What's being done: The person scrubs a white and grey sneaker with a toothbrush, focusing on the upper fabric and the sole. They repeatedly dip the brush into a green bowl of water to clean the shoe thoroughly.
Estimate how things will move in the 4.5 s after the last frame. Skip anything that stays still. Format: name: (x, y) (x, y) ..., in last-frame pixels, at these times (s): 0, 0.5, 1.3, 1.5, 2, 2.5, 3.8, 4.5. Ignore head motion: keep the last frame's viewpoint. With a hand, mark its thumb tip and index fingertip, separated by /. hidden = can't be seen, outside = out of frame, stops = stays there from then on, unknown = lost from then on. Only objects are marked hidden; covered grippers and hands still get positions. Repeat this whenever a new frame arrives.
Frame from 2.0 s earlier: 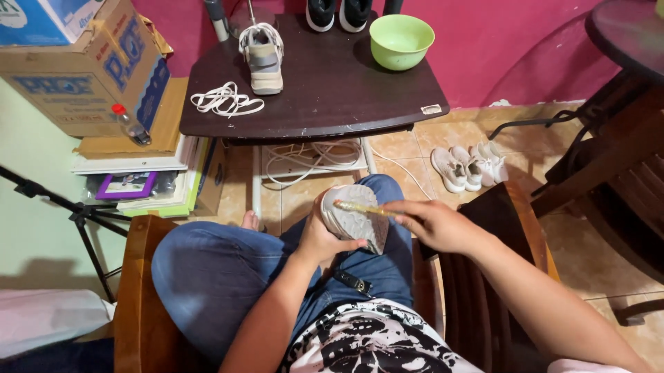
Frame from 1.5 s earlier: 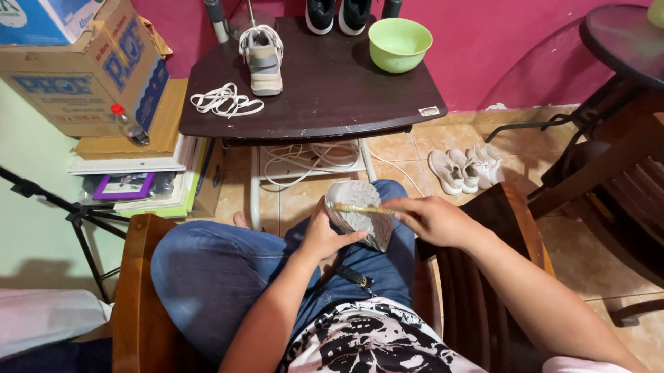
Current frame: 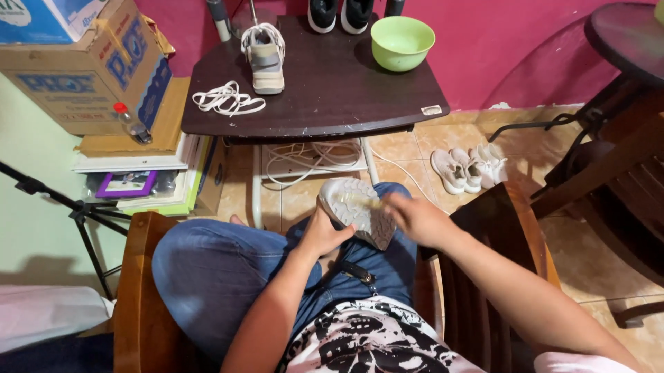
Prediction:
right hand: (386, 210)/(387, 207) (385, 211)/(381, 202) (381, 214)/(381, 210) (383, 211)/(382, 203) (379, 212)/(386, 212) (374, 221)/(378, 220) (377, 211)/(378, 208) (381, 209)/(377, 203)

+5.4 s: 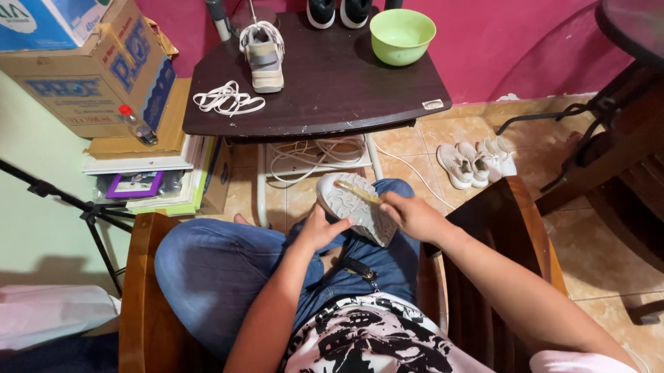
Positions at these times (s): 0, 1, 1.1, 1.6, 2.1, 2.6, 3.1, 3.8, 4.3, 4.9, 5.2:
yellow toothbrush: (362, 194) (360, 205) (354, 205) (350, 181) (349, 184) (359, 174) (359, 181) (360, 181) (368, 178) (416, 97) (436, 14)
left hand: (356, 223)/(332, 195) (354, 225)/(327, 194) (352, 221)/(319, 191) (363, 224)/(318, 206) (361, 228)/(320, 204) (364, 222)/(322, 203) (366, 216)/(322, 199) (366, 214)/(326, 194) (361, 216)/(325, 198) (356, 219)/(321, 202) (351, 224)/(320, 207)
right hand: (381, 207)/(379, 205) (373, 222)/(375, 223) (376, 219)/(377, 218) (360, 168)/(374, 175) (362, 166)/(368, 172) (377, 158)/(384, 167) (373, 164)/(380, 174) (370, 166)/(378, 175) (379, 163)/(386, 173) (417, 120)/(424, 114) (446, 42)/(446, 13)

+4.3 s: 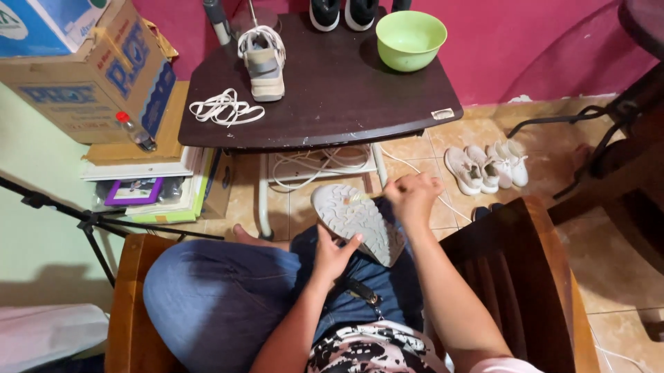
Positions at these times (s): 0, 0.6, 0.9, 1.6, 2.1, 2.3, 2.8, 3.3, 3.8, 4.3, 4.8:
white and grey sneaker: (358, 223) (352, 227) (351, 232) (354, 233) (353, 237) (354, 235) (346, 225) stops
yellow toothbrush: (373, 196) (425, 109) (448, 19) (428, 21) (434, 24) (441, 16) (380, 136) (380, 196) (374, 187) (366, 190) (365, 200)
left hand: (367, 237)/(328, 215) (362, 240)/(324, 220) (356, 245)/(323, 225) (359, 245)/(323, 226) (356, 251)/(323, 232) (357, 249)/(322, 230) (347, 241)/(303, 215) (346, 234)/(304, 208) stops
right hand: (385, 180)/(393, 191) (426, 132)/(434, 126) (458, 49)/(459, 18) (434, 27)/(430, 19) (447, 46)/(444, 34) (450, 47)/(452, 28) (421, 153)/(404, 142) (409, 199)/(405, 195) (400, 192)/(397, 186) (392, 196)/(388, 193) (392, 207)/(389, 206)

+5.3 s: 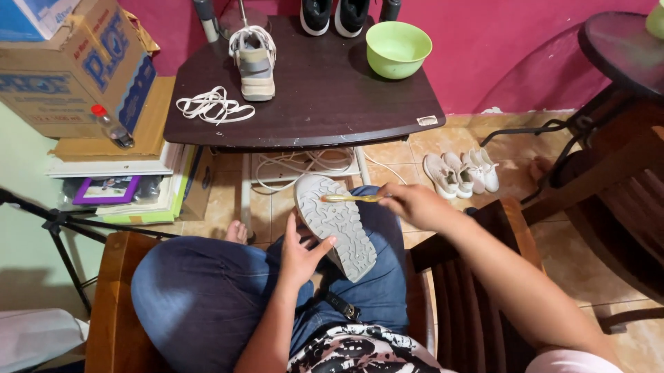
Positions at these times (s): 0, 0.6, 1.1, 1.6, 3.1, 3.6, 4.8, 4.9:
yellow toothbrush: (354, 198) (347, 211) (367, 200) (376, 239) (370, 199) (372, 208) (348, 214) (357, 203)
right hand: (383, 202)/(380, 199) (372, 211)/(373, 210) (396, 205)/(391, 201) (392, 251)/(391, 260) (394, 203)/(390, 207) (393, 210)/(390, 217) (366, 215)/(370, 219) (376, 206)/(381, 208)

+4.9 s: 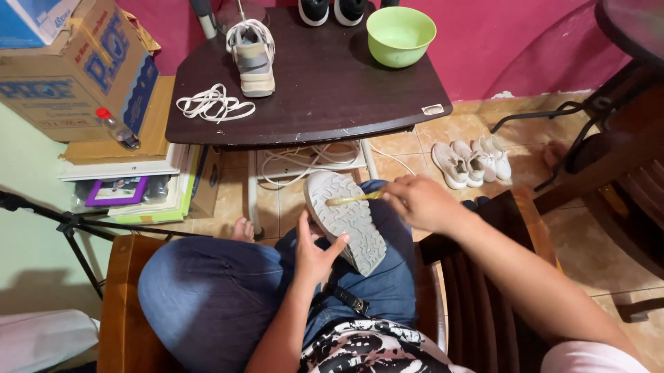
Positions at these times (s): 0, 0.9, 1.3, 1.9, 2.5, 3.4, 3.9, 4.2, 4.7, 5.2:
yellow toothbrush: (359, 198) (364, 193) (351, 209) (363, 205) (360, 216) (385, 196) (372, 211) (386, 199) (378, 198) (362, 211)
right hand: (379, 200)/(384, 202) (385, 193)/(392, 196) (368, 211)/(377, 215) (389, 209)/(391, 213) (378, 224)/(382, 232) (406, 197)/(403, 203) (395, 212)/(391, 222) (411, 203)/(408, 213) (396, 197)/(391, 201) (379, 214)/(375, 218)

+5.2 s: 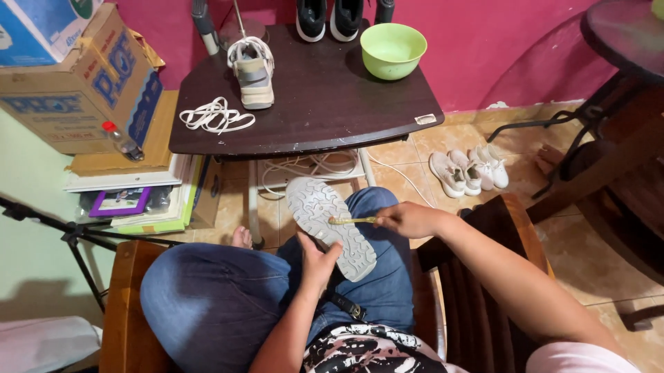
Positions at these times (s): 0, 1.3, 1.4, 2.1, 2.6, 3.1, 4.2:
white and grey sneaker: (330, 227) (339, 251) (340, 252) (363, 264) (346, 249) (345, 246) (359, 229)
yellow toothbrush: (358, 220) (367, 211) (368, 212) (423, 252) (413, 231) (442, 234) (429, 222)
left hand: (342, 246)/(304, 221) (360, 292)/(328, 246) (361, 295)/(330, 245) (381, 315)/(340, 246) (371, 301)/(315, 235) (374, 302)/(312, 236) (386, 299)/(336, 255)
right hand: (375, 222)/(372, 226) (370, 288)/(350, 231) (372, 289)/(355, 235) (399, 335)/(409, 286) (386, 309)/(402, 267) (387, 311)/(412, 267) (437, 236)/(424, 246)

